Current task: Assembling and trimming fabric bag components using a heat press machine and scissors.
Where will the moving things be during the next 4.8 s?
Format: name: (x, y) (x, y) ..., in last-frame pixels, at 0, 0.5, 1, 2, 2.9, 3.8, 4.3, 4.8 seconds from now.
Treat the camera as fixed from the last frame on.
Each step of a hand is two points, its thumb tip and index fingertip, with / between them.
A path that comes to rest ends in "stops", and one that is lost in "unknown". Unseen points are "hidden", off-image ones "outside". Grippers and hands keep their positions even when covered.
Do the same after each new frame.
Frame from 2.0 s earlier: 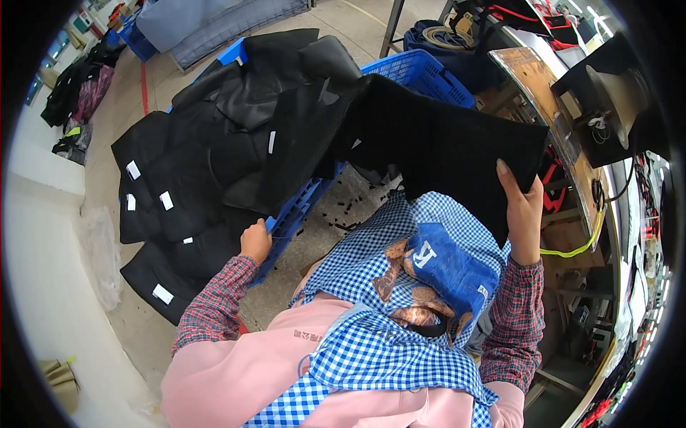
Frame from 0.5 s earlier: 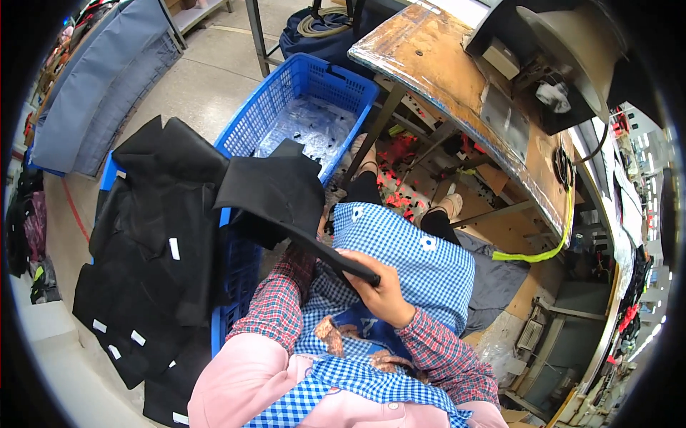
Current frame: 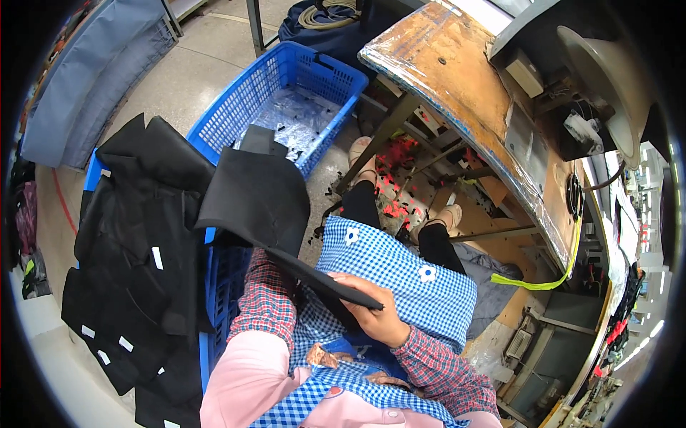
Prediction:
black padded fabric panel with white label: (273, 230) (252, 213) (243, 200) (241, 209) (267, 248) (253, 269) (368, 307) (501, 360)
blue crate with clear plastic lining: (281, 112) (245, 99) (236, 99) (266, 107) (260, 130) (504, 337) stops
blue crate piled with black fabric panels: (150, 267) (150, 267) (150, 267) (150, 267) (150, 267) (136, 308) (168, 296) (208, 357)
left hand: (281, 207)/(263, 195) (260, 150)/(239, 144) (269, 151)/(259, 129) (242, 167)/(242, 164) (300, 207)/(303, 197) (215, 235)/(207, 215) (289, 230)/(285, 226) outside
right hand: (339, 302)/(332, 282) (325, 294)/(318, 272) (310, 290)/(303, 263) (308, 292)/(295, 267) (308, 296)/(305, 279) (343, 297)/(339, 276) (436, 345)/(439, 329) (559, 364)/(566, 332)

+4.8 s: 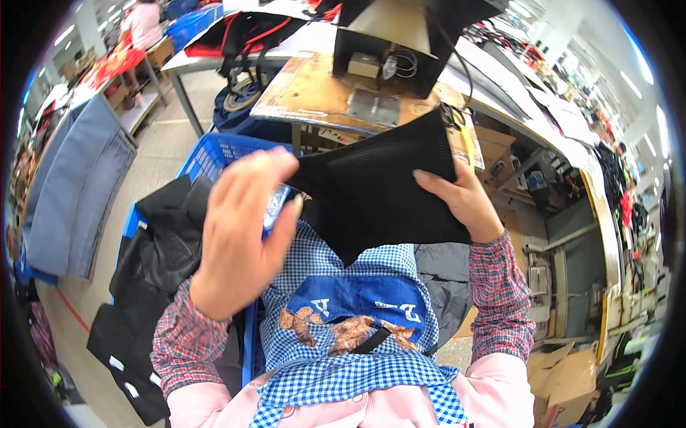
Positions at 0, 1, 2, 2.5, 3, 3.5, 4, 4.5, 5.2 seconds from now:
black padded fabric panel with white label: (359, 193) (279, 111) (283, 108) (314, 142) (330, 227) (412, 210) (378, 187) (281, 143) (289, 127)
left hand: (295, 210)/(291, 166) (255, 75)/(248, 76) (268, 68)/(262, 66) (280, 137)/(274, 136) (315, 202)/(309, 202) (391, 196)/(383, 200) (335, 161)/(331, 172) (259, 94)/(258, 105) (269, 82)/(266, 92)
right hand: (419, 176)/(411, 159) (348, 101)/(340, 101) (353, 98)/(346, 100) (417, 124)/(424, 116) (410, 126)/(395, 125) (506, 235)/(473, 203) (446, 182)/(440, 172) (358, 114)/(349, 116) (363, 107)/(355, 110)

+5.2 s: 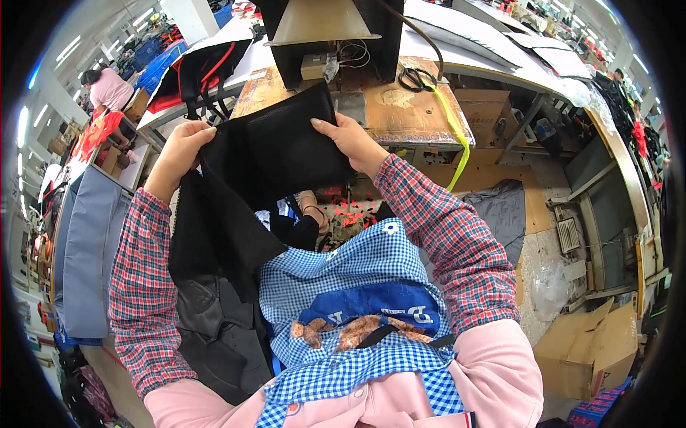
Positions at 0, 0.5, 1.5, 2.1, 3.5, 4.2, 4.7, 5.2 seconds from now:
black padded fabric panel with white label: (247, 166) (376, 228) (386, 227) (372, 229) (378, 225) (398, 170) (400, 153) (399, 147)
black fabric panel with embossed shield: hidden (246, 309) (298, 223) (296, 240) (307, 271) (250, 177) (263, 150) (267, 132)
neon yellow strap: (461, 137) (461, 137) (445, 131) (462, 112) stops
left hand: (213, 131)/(216, 140) (331, 268)/(312, 270) (411, 273)/(382, 268) (397, 275)/(372, 274) (369, 223)/(347, 232) (274, 112)/(258, 124) (290, 94)/(278, 103) (289, 84)/(278, 94)
right hand: (314, 121)/(311, 124) (462, 139)/(456, 141) (439, 194)/(435, 167) (517, 121)/(519, 118) (385, 223)/(380, 202) (370, 113)/(391, 121) (376, 93)/(385, 96) (382, 84)/(379, 84)

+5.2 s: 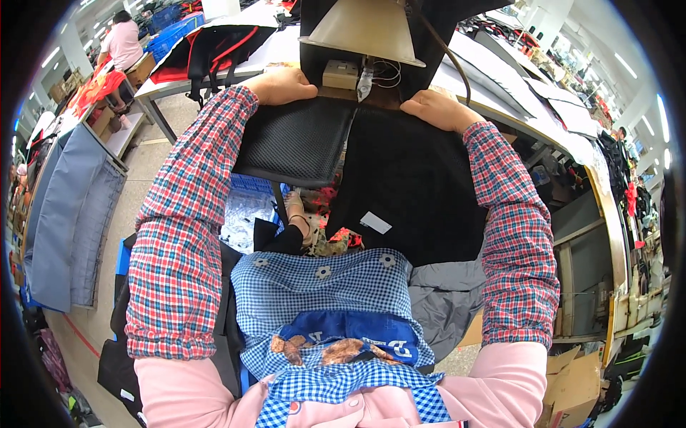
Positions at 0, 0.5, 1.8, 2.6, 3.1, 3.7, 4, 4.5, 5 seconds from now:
black padded fabric panel with white label: (413, 182) (413, 180) (478, 215) (385, 242) (392, 211) (386, 183) (386, 182) (387, 183) (467, 235)
black fabric panel with embossed shield: (281, 139) (285, 133) (286, 212) (259, 375) stops
left hand: (314, 88)/(298, 96) (317, 81)/(297, 93) (318, 132)/(288, 144) (345, 196)/(342, 196) (360, 145)/(347, 143) (353, 117)/(338, 122) (351, 115)/(338, 120) (350, 117)/(335, 123) (243, 229)/(239, 212)
right hand: (412, 114)/(408, 112) (413, 109)/(404, 104) (492, 143)/(500, 147) (500, 238)/(493, 226) (488, 182)/(483, 176) (478, 145)/(476, 140) (477, 143)/(476, 137) (478, 144)/(476, 136) (562, 250)/(557, 238)

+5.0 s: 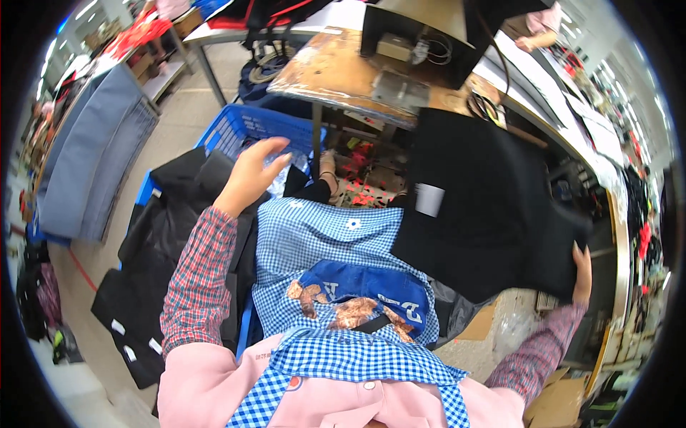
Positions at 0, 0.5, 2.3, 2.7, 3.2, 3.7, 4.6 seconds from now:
black padded fabric panel with white label: (488, 209) (445, 236) stops
black fabric panel with embossed shield: (230, 251) (230, 251) (305, 196) (312, 203) (297, 212) (306, 196) (339, 133)
left hand: (281, 161)/(280, 147) (215, 241)/(211, 236) (310, 284)/(297, 256) (316, 288)/(303, 263) (284, 306)/(275, 301) (298, 249)/(277, 209) (337, 176)/(323, 141)
right hand: (573, 244)/(569, 234) (500, 281)/(503, 285) (347, 175)/(336, 174) (379, 169)/(360, 163) (352, 182)/(344, 172) (343, 143)/(331, 137) (389, 67)/(377, 70)

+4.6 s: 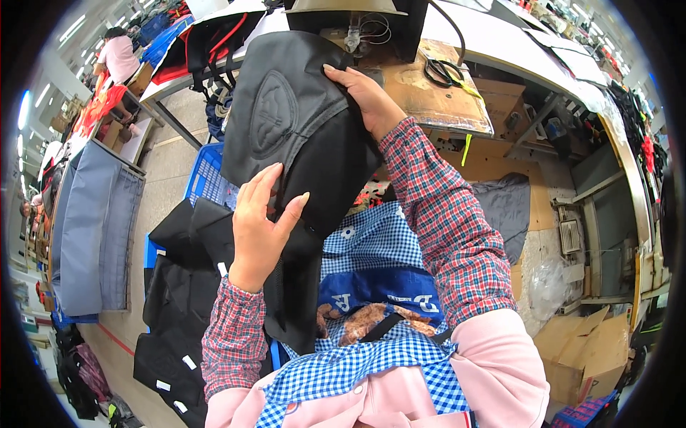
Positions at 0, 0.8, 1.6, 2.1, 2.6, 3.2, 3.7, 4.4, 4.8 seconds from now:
black fabric panel with embossed shield: (300, 150) (289, 168) (245, 212) (191, 290) (172, 310) (279, 240) (317, 217) (338, 186) (339, 185)
left hand: (303, 198)/(279, 168) (280, 236)/(273, 229) (288, 295)/(287, 283) (114, 253)/(132, 258) (78, 249)/(80, 238) (200, 232)/(196, 226) (305, 157)/(307, 170) (334, 104)/(343, 122) (336, 101)/(343, 122)
right hand: (328, 66)/(320, 72) (297, 92)/(289, 104) (264, 157)/(269, 164) (254, 150)/(256, 145) (230, 217)/(232, 222) (319, 189)/(311, 173) (387, 158)/(377, 149) (415, 131)/(398, 127) (416, 130)/(398, 126)

